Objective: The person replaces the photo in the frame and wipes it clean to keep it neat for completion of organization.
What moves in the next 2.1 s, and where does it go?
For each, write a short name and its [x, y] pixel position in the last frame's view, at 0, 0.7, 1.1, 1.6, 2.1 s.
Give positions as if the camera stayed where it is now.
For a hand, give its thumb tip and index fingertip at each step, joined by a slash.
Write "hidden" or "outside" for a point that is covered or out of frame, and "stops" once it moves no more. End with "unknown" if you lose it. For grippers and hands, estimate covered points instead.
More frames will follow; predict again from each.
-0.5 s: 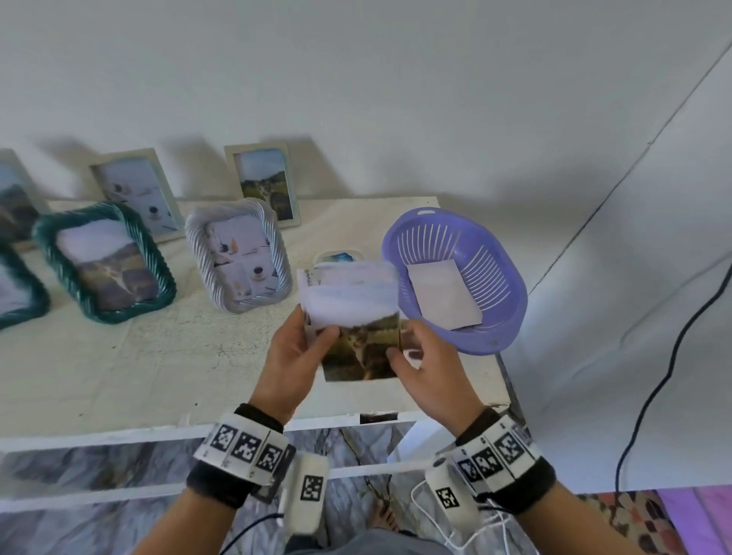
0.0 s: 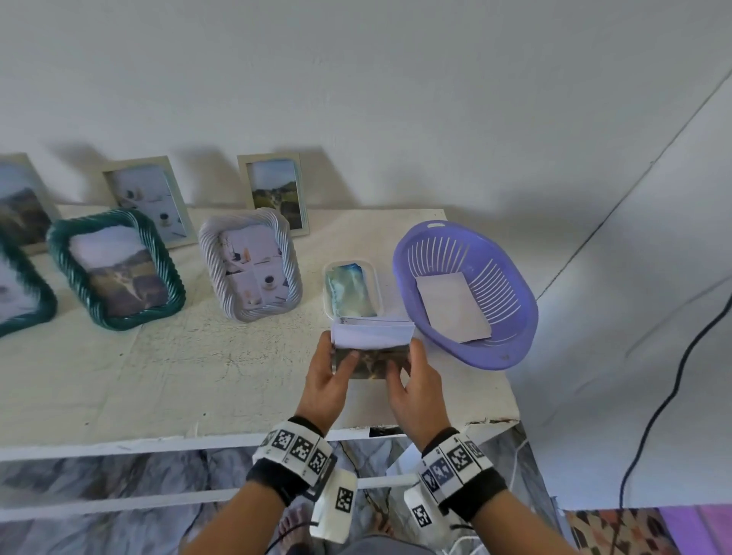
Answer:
stack of photo prints: [372, 348] [423, 301] [460, 293] [447, 307] [429, 293]
purple plastic basket: [465, 294] [465, 294] [465, 294] [465, 278] [444, 264]
left hand: [356, 350]/[352, 329] [363, 301]/[372, 299] [419, 307]/[394, 285] [408, 303]/[392, 279] [384, 284]/[374, 265]
right hand: [391, 362]/[397, 337] [451, 316]/[445, 311] [478, 290]/[483, 292] [471, 286]/[479, 278] [479, 282]/[478, 270]

